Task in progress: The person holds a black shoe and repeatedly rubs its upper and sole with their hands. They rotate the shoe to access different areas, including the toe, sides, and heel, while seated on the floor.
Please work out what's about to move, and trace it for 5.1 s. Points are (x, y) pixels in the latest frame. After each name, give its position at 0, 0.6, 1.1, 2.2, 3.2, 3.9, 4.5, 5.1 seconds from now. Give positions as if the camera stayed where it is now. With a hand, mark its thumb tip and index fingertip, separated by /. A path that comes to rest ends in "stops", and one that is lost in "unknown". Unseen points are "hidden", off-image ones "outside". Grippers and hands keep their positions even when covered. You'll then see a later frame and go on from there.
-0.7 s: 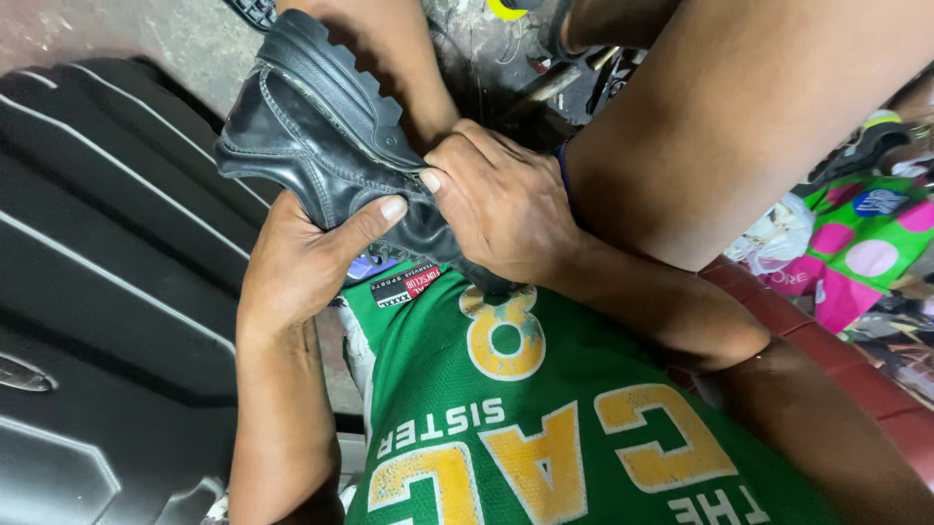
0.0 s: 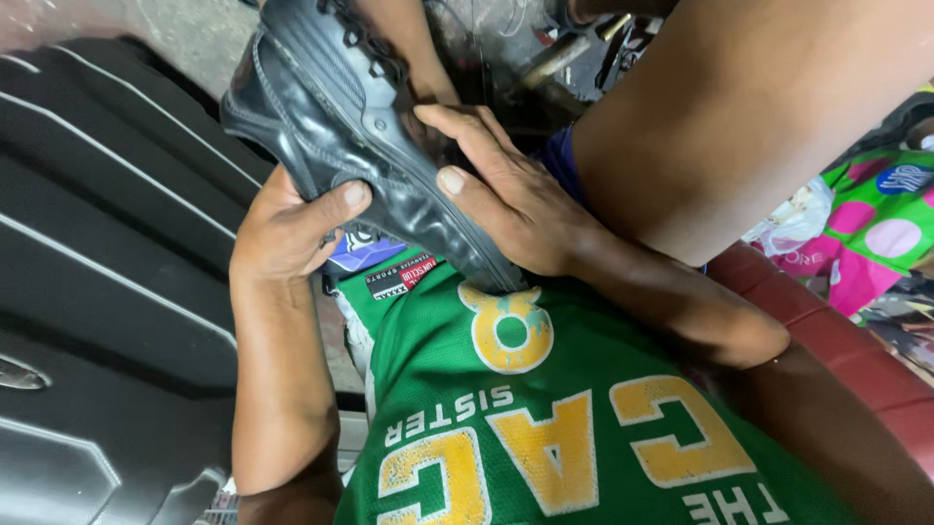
black leather shoe: (365, 143) (353, 144) (359, 126) (354, 133) (381, 130) (410, 120) (445, 130) (448, 117)
left hand: (362, 194)/(367, 129) (355, 162)/(353, 112) (340, 136)/(358, 103) (374, 190)/(338, 100) (398, 129)/(385, 124) (415, 131)/(409, 116) (439, 129)/(422, 116) (442, 71)/(412, 100)
right hand: (451, 176)/(429, 107) (446, 185)/(426, 102) (429, 188)/(436, 128) (444, 162)/(427, 83) (456, 143)/(480, 23) (446, 135)/(483, 11) (503, 68)/outside (486, 89)/outside

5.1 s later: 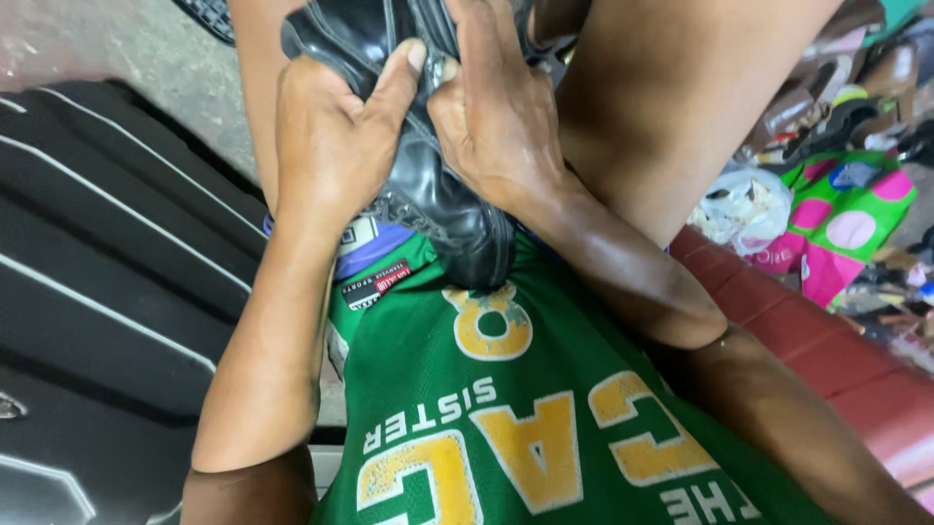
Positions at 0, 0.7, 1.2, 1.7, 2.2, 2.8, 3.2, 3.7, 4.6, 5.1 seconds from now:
black leather shoe: (416, 109) (414, 99) (430, 97) (444, 87) (447, 116) (423, 166) (411, 154) (657, 122) hidden outside
left hand: (407, 66)/(381, 96) (388, 12)/outside (407, 39)/(425, 57) (448, 138)/(457, 106) (440, 204)/(457, 139) (395, 263)/(438, 192) (399, 194)/(408, 122) (658, 182)/(681, 22) outside outside
right hand: (450, 83)/outside (482, 44)/(500, 42) (480, 48)/outside (496, 24)/outside (504, 101)/(513, 7) (501, 211)/(501, 99) (511, 210)/(505, 75) (682, 261)/outside unknown

